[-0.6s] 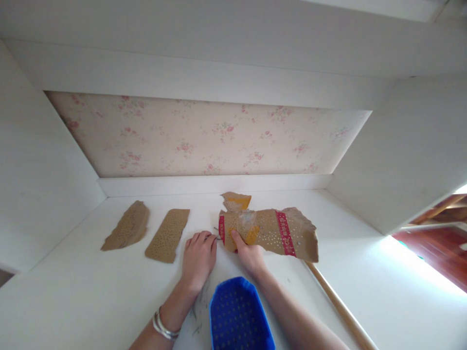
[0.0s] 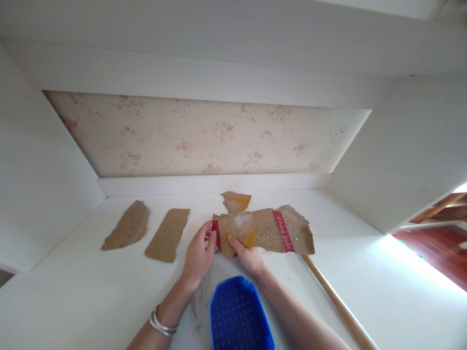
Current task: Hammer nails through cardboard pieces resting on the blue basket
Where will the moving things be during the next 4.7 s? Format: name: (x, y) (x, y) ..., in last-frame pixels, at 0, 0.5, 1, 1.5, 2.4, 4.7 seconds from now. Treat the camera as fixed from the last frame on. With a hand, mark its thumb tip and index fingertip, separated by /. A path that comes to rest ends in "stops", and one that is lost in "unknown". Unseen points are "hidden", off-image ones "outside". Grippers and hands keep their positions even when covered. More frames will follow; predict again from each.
long cardboard piece with red tape: (263, 231) (243, 219) (237, 214) (230, 218) (238, 220) (234, 225)
left hand: (213, 233)/(212, 222) (205, 227)/(197, 219) (204, 226)/(197, 220) (207, 228)/(207, 220) (214, 233)/(217, 221) (210, 234)/(218, 228)
right hand: (232, 238)/(230, 233) (235, 231)/(234, 242) (243, 225)/(244, 220) (240, 228)/(241, 225) (239, 227)/(237, 220) (242, 222)/(235, 235)

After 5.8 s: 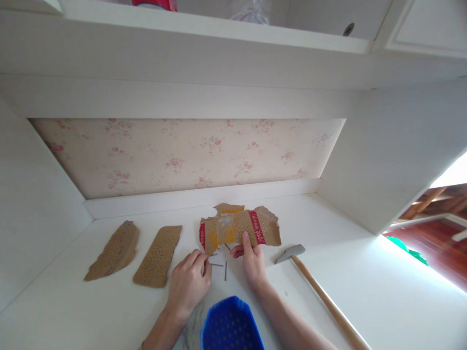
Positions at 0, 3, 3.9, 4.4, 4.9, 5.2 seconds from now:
metal nail: hidden (238, 244) (212, 245) (211, 254) stops
left hand: (205, 261)/(210, 262) (231, 250)/(236, 243) (211, 254)/(218, 255) (186, 294)/(169, 317) (188, 338)/outside (187, 343)/outside
right hand: (245, 232)/(235, 250) (242, 234)/(236, 241) (246, 230)/(234, 249) (250, 227)/(239, 247) (250, 230)/(240, 250) (248, 233)/(240, 250)

